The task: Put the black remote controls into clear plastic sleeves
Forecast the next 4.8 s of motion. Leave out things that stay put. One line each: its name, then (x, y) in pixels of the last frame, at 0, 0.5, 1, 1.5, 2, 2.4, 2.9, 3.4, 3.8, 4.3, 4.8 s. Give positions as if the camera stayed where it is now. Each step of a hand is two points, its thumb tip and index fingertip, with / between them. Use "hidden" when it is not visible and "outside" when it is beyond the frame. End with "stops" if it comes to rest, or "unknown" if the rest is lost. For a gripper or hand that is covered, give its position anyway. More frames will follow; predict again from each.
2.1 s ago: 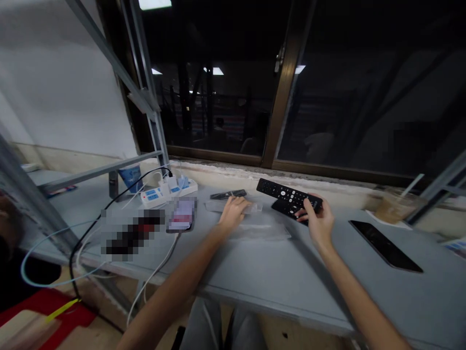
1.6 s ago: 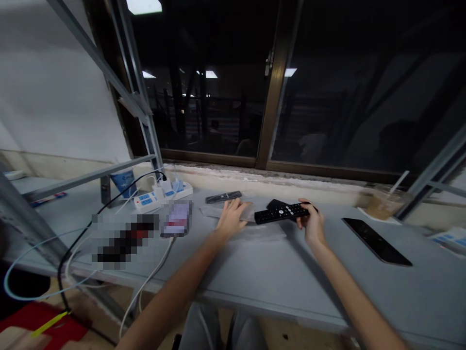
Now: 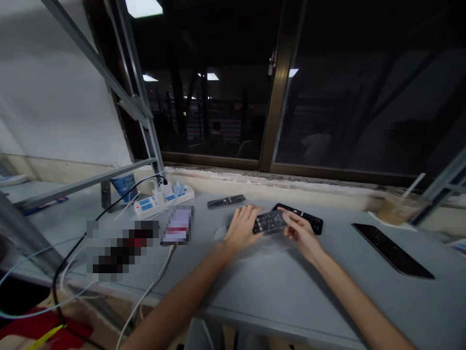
black remote control: (258, 225) (253, 221) (234, 211) (231, 209) stops
black remote control: (299, 222) (299, 222) (299, 222) (299, 222) (299, 222) (293, 217) (297, 226) (297, 212) (297, 210) (291, 213) (295, 206)
clear plastic sleeve: (251, 227) (256, 222) (237, 212) (235, 209) (231, 211) stops
clear plastic sleeve: (257, 242) (257, 242) (257, 242) (257, 242) (254, 232) (248, 229) (241, 232) (235, 227) (250, 234) (238, 225) (237, 225)
left hand: (263, 230)/(264, 211) (257, 227)/(259, 213) (238, 216)/(238, 207) (234, 212)/(237, 207) (249, 241)/(251, 226) (240, 228)/(249, 215) (261, 256)/(262, 235) (244, 218)/(246, 215) (255, 241)/(266, 231) (246, 218)/(250, 219) (250, 217)/(247, 213)
right hand: (282, 216)/(276, 211) (279, 221)/(278, 217) (285, 219)/(284, 214) (260, 249)/(259, 250) (288, 222)/(282, 218) (303, 224)/(298, 218) (294, 230)/(295, 221) (298, 216)/(300, 208) (297, 213)/(297, 205) (296, 219)/(289, 209) (302, 219)/(291, 214)

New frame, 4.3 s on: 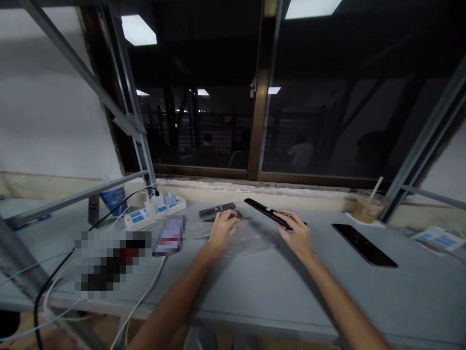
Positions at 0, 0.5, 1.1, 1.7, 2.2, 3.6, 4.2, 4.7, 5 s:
black remote control: (269, 214) (273, 208) (274, 219) (266, 227) (244, 231) (240, 226) (223, 225) stops
clear plastic sleeve: (228, 230) (226, 230) (223, 230) (222, 239) (225, 234) (242, 226) (226, 225) stops
left hand: (236, 225)/(240, 225) (240, 224)/(237, 220) (238, 229)/(242, 217) (250, 241)/(246, 233) (247, 236)/(244, 228) (247, 234)/(248, 219) (230, 231)/(231, 221) (257, 252)/(256, 238) (246, 234)/(245, 223)
right hand: (280, 222)/(274, 213) (285, 221)/(275, 217) (291, 213)/(291, 213) (285, 212)/(278, 215) (265, 226)/(258, 222) (271, 224)/(270, 216) (291, 225)/(291, 220) (297, 227)/(291, 225) (295, 228)/(290, 222)

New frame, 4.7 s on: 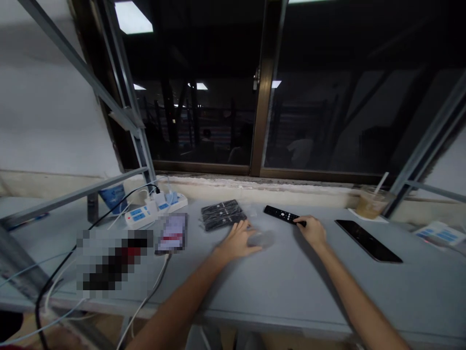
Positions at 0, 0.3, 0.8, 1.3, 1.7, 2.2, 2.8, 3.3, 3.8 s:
black remote control: (285, 216) (284, 216) (283, 216) (283, 216) (281, 214) (282, 203) (281, 203) (285, 201) (284, 211)
clear plastic sleeve: (245, 240) (245, 240) (245, 240) (237, 239) (229, 233) (229, 228) (220, 215) (223, 226) (225, 228)
left hand: (262, 249)/(260, 235) (250, 231)/(248, 220) (246, 230)/(241, 217) (255, 243)/(256, 242) (246, 223)/(242, 218) (244, 221)/(249, 220) (226, 214)/(234, 211) (238, 218)/(240, 216) (234, 224)/(241, 223)
right hand: (300, 224)/(294, 221) (299, 224)/(293, 218) (296, 222)/(294, 217) (290, 225)/(291, 218) (289, 220)/(285, 212) (294, 214)/(283, 208) (298, 216)/(281, 216) (295, 210)/(295, 202) (305, 207)/(301, 209)

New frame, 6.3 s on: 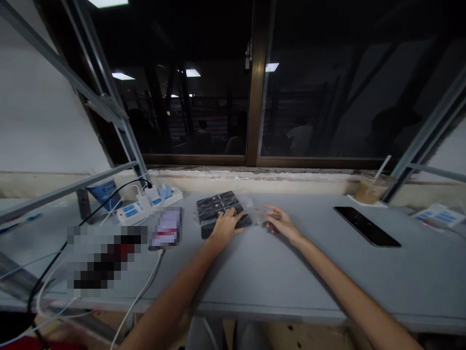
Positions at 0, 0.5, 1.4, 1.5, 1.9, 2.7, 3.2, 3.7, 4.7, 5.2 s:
black remote control: (226, 226) (229, 225) (239, 223) (239, 223) (236, 222) (232, 220) (238, 225) stops
clear plastic sleeve: (233, 224) (232, 223) (244, 223) (244, 223) (240, 222) (237, 220) (244, 225) stops
left hand: (244, 228)/(245, 213) (238, 212)/(227, 199) (255, 217)/(243, 203) (254, 213)/(244, 202) (248, 210)/(240, 201) (249, 209)/(235, 197) (249, 208)/(237, 198) (254, 219)/(243, 207) (242, 202)/(238, 198) (211, 210)/(207, 207)
right hand: (264, 216)/(263, 207) (269, 215)/(263, 212) (269, 214)/(266, 212) (268, 216)/(266, 213) (263, 222)/(265, 222) (263, 216)/(269, 218) (273, 210)/(273, 214) (278, 210)/(276, 211) (262, 223)/(257, 211) (283, 216)/(280, 210)

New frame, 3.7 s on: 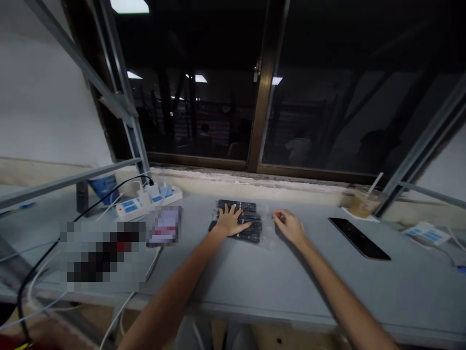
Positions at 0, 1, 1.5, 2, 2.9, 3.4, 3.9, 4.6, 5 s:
black remote control: (237, 214) (237, 214) (237, 214) (237, 214) (237, 214) (237, 214) (234, 204) (207, 206) (207, 208)
black remote control: (237, 224) (237, 224) (237, 224) (237, 224) (237, 224) (237, 224) (236, 210) (214, 210) (216, 212)
black remote control: (235, 232) (235, 232) (235, 232) (235, 232) (235, 232) (235, 232) (239, 217) (220, 216) (222, 217)
black remote in clear sleeve: (237, 205) (237, 205) (237, 205) (237, 205) (237, 205) (237, 205) (231, 199) (202, 204) (201, 203)
clear plastic sleeve: (239, 214) (239, 214) (239, 214) (239, 214) (239, 214) (239, 214) (236, 204) (209, 206) (209, 207)
clear plastic sleeve: (240, 224) (240, 224) (240, 224) (240, 224) (240, 224) (240, 224) (239, 210) (217, 209) (218, 212)
clear plastic sleeve: (240, 233) (240, 233) (240, 233) (240, 233) (240, 233) (240, 233) (243, 217) (223, 214) (225, 215)
left hand: (252, 224)/(241, 211) (241, 206)/(237, 202) (209, 212)/(206, 209) (210, 213)/(206, 209) (252, 236)/(244, 211) (252, 235)/(240, 209) (249, 225)/(233, 206) (233, 216)/(207, 207) (232, 214)/(229, 206)
right hand: (275, 216)/(273, 217) (259, 228)/(255, 216) (280, 223)/(277, 217) stops

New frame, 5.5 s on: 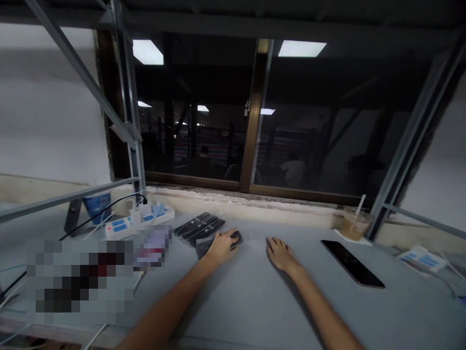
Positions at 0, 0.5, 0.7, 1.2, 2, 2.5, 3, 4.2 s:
black remote control: (220, 244) (227, 244) (227, 245) (229, 244) (231, 244) (238, 239) (280, 230) (280, 232)
clear plastic sleeve: (224, 243) (232, 244) (233, 245) (232, 244) (234, 244) (233, 240) (231, 239) (234, 254)
left hand: (237, 248)/(241, 242) (244, 250)/(244, 239) (244, 253)/(239, 235) (243, 248)/(239, 241) (247, 255)/(245, 239) (242, 248)/(242, 233) (235, 241)/(230, 232) (216, 237)/(209, 225)
right hand: (269, 246)/(267, 240) (269, 241)/(265, 240) (264, 241)/(263, 241) (258, 238)/(256, 245) (258, 243)/(256, 246) (259, 238)/(258, 245) (301, 230)/(298, 230) (290, 233)/(291, 225)

